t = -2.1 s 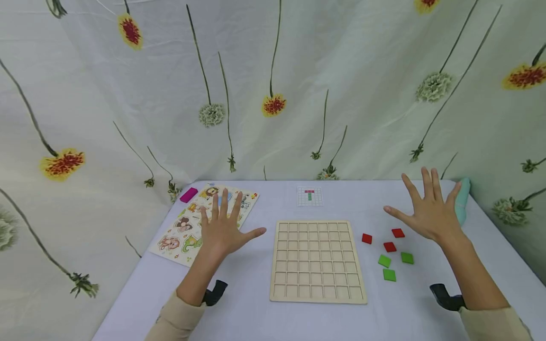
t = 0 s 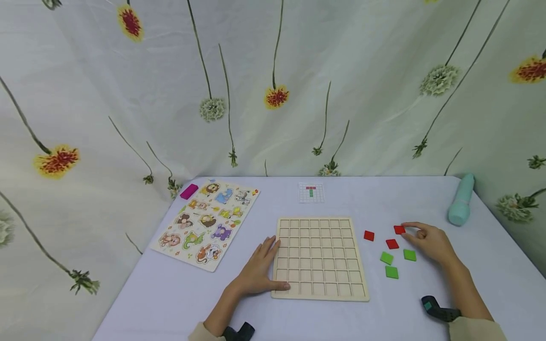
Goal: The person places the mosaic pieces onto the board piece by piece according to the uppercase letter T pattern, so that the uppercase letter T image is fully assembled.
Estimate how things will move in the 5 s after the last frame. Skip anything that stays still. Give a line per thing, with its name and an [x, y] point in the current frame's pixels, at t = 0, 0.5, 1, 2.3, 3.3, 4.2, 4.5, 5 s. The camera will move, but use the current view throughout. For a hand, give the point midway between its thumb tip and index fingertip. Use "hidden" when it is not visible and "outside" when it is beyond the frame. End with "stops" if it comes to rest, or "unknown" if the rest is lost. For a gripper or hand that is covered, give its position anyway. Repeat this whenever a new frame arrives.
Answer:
red square tile: [399, 229] [401, 227] [367, 231] [305, 231] stops
red square tile: [369, 235] [369, 235] [369, 235] [369, 235] hidden [369, 234] [369, 234] [350, 232]
right hand: [392, 229] [393, 228] [359, 232] [295, 230] [329, 232] [359, 234] [359, 235] [340, 233]

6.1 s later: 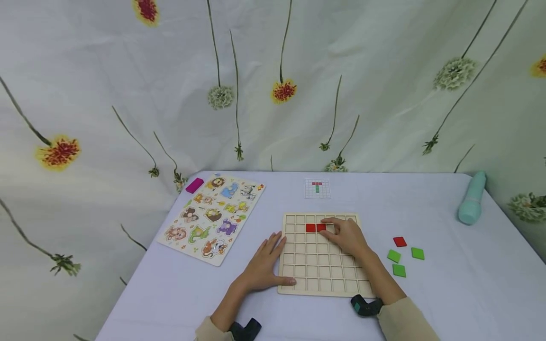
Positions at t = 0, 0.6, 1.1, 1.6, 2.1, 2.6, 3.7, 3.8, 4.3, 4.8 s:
red square tile: [399, 242] [399, 242] [399, 242] [400, 241] [400, 241] [401, 240] [340, 229] [337, 227] [332, 227] [332, 228]
right hand: [309, 226] [344, 231] [386, 238] [394, 240] [392, 241] [393, 242] [331, 229] [327, 228] [322, 227] [331, 229]

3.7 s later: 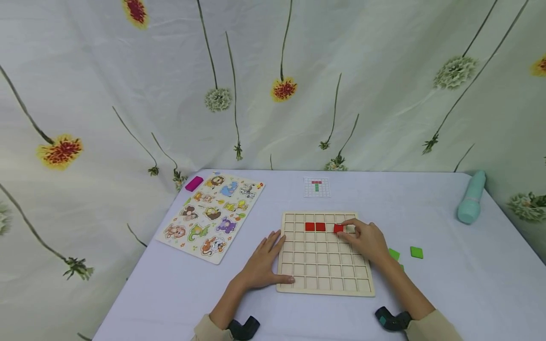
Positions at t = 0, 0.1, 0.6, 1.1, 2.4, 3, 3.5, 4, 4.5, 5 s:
green square tile: [416, 252] [416, 252] [416, 252] [416, 252] [416, 252] [417, 252] [409, 246] [355, 237] [320, 235] [321, 236]
right hand: [330, 228] [326, 227] [321, 226] [329, 228] [409, 253] [409, 253] [401, 248] [348, 238] [311, 235] [313, 236]

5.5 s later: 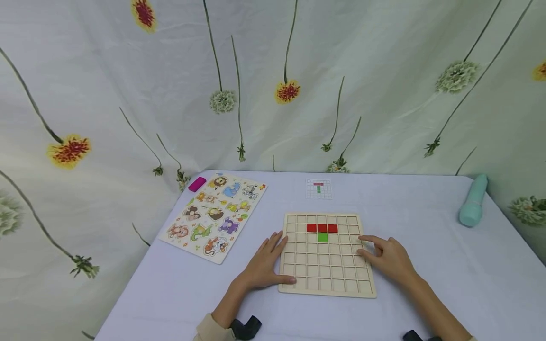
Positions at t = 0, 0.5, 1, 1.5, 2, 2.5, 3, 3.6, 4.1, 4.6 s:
green square tile: [395, 256] [395, 255] [394, 255] [395, 256] [394, 256] [394, 256] [392, 251] [352, 247] [324, 247] [324, 247]
right hand: [348, 245] [383, 255] [384, 256] [383, 258] [383, 257] [383, 257] [381, 251] [339, 247] [311, 247] [311, 247]

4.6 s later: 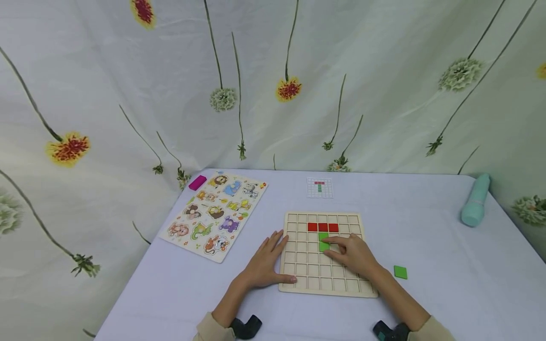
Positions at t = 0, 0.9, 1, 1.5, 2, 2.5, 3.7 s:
green square tile: [400, 272] [400, 272] [400, 272] [400, 272] [400, 271] [399, 268] [326, 257]
right hand: [312, 247] [364, 265] [372, 266] [388, 271] [387, 272] [387, 269] [314, 257]

